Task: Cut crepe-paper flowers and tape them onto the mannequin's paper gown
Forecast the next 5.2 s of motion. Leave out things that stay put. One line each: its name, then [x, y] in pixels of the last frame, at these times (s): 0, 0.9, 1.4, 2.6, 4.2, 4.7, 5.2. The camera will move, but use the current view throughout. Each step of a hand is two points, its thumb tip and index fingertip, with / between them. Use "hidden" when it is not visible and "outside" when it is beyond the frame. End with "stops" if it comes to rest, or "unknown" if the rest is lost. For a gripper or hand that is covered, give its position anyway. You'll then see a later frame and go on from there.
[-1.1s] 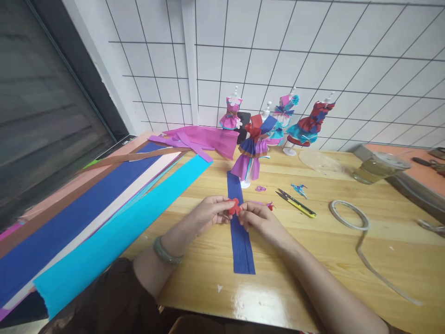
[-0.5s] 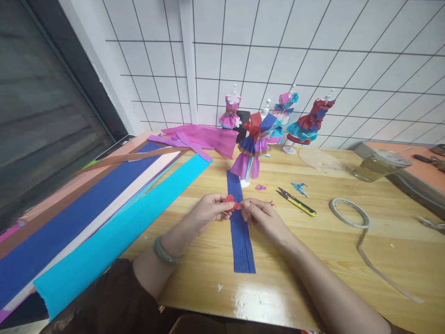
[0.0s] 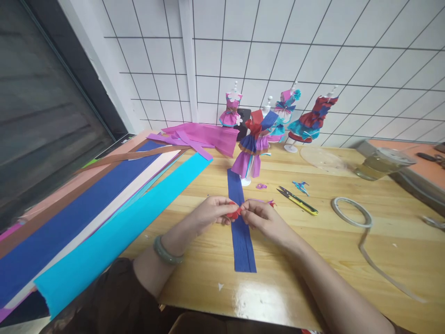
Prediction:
red crepe-paper flower: [234, 212] [232, 203] [232, 203] [232, 205] [235, 205] [234, 201] [234, 200]
yellow and black thread snips: [298, 200] [290, 195] [265, 187] [247, 201] [248, 199] [284, 193] [294, 205]
bunch of pink and red paper scraps: [270, 203] [270, 203] [270, 203] [270, 203] [270, 203] [270, 203] [283, 190]
left hand: [239, 207]/[238, 212] [237, 203]/[236, 208] [237, 202]/[236, 206] [237, 204]/[236, 208] [236, 199]/[238, 204] [236, 202]/[235, 198] [235, 201]/[231, 190]
right hand: [241, 211]/[243, 218] [301, 205]/[295, 204] [269, 185]/[265, 192] [240, 204]/[242, 214] [239, 202]/[242, 209] [279, 195]/[283, 196] unknown

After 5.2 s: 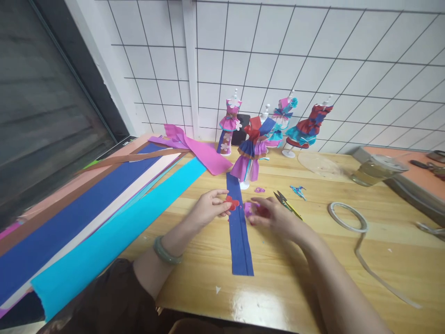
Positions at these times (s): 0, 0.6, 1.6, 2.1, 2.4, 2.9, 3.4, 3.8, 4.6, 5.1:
red crepe-paper flower: [232, 203] [233, 204] [239, 212] [240, 219] [242, 213] [240, 215] [242, 212] [240, 215] [241, 220] [240, 219]
bunch of pink and red paper scraps: [278, 195] [289, 183] [302, 191] stops
left hand: [234, 204]/[230, 193] [234, 204]/[230, 194] [240, 213]/[236, 195] [242, 220]/[240, 197] [240, 216]/[239, 195] [239, 214]/[236, 193] [237, 209]/[236, 193] [240, 215]/[238, 195] [241, 221]/[241, 199] [240, 219]/[239, 197]

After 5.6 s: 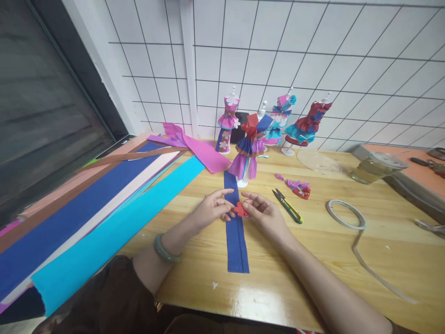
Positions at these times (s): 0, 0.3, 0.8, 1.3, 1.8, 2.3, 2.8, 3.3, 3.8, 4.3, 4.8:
right hand: [244, 204]/[242, 195] [241, 206]/[239, 198] [238, 212]/[233, 214] [235, 213]/[234, 212] [240, 210]/[234, 213] [240, 211]/[234, 213] [239, 211]/[235, 214] [239, 210]/[234, 214] [237, 212]/[233, 214] stops

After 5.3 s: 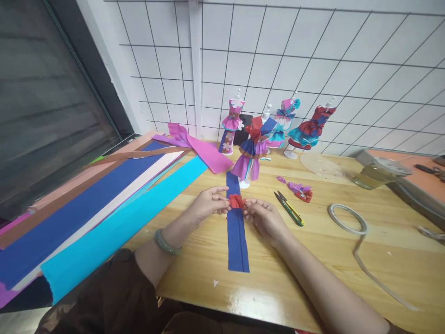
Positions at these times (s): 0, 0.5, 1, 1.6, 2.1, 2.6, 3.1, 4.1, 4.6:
red crepe-paper flower: [238, 201] [245, 202] [247, 202] [238, 200] [238, 204] [239, 207] [237, 209] [250, 205] [250, 205]
red crepe-paper flower: hidden [223, 202] [211, 199] stops
left hand: [231, 203]/[229, 189] [219, 202]/[219, 186] [210, 195]/[211, 186] [237, 204]/[243, 207] [238, 204]/[237, 207] [244, 215]/[241, 210] [240, 209]/[240, 212] [231, 199]/[228, 196] [228, 195]/[225, 195]
right hand: [247, 203]/[245, 205] [250, 201]/[249, 203] [253, 200]/[252, 203] [239, 215]/[230, 210] [250, 200]/[246, 197] [245, 203]/[246, 196] [249, 199]/[243, 196] [267, 194]/[263, 189] [267, 189]/[265, 194]

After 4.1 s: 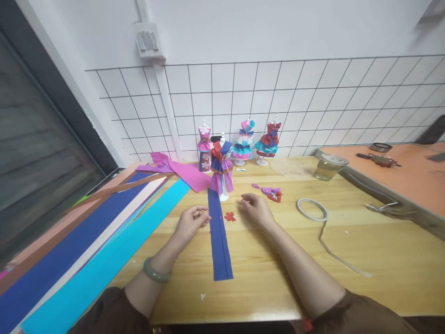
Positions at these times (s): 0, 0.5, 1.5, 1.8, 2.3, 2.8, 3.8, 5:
roll of white tape: [312, 210] [312, 210] [312, 210] [313, 214] [291, 220] [287, 220] [254, 188] [254, 189]
left hand: [209, 213]/[208, 211] [206, 210]/[205, 211] [207, 210]/[204, 221] [231, 221]/[229, 228] [263, 236]/[263, 243] [265, 249]/[260, 241] [254, 234]/[248, 232] [254, 236]/[254, 228]
right hand: [243, 202]/[240, 198] [241, 198]/[241, 203] [328, 244]/[332, 249] [303, 241]/[300, 248] [261, 254]/[254, 252] [291, 236]/[286, 231] [254, 200]/[251, 198] [257, 202]/[253, 199]

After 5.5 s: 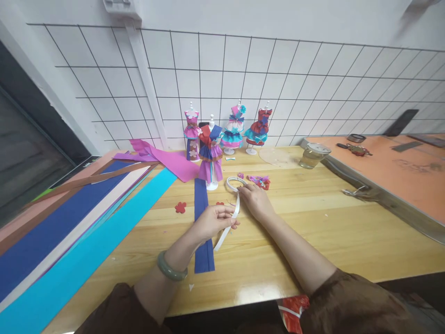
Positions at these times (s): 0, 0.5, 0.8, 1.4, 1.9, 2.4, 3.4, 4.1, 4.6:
yellow and black thread snips: hidden [251, 195] [262, 191] [246, 181] [238, 190] [238, 199] [243, 202] [234, 208] [237, 204]
short strip of white tape: hidden hidden hidden hidden hidden [221, 224] [224, 226] [224, 234] [226, 231]
left hand: [241, 222]/[240, 214] [237, 215]/[237, 213] [233, 210]/[233, 210] [229, 206]/[229, 208] [227, 202]/[228, 208] [222, 198]/[222, 198] [229, 210]/[229, 200] [234, 215]/[232, 211] [234, 214]/[233, 207]
right hand: [241, 193]/[238, 189] [259, 203]/[257, 205] [272, 201]/[269, 201] [251, 187]/[249, 192] [243, 194]/[241, 202] [241, 196]/[234, 207] [236, 208]/[234, 202] [233, 212]/[226, 205] [235, 207]/[229, 204]

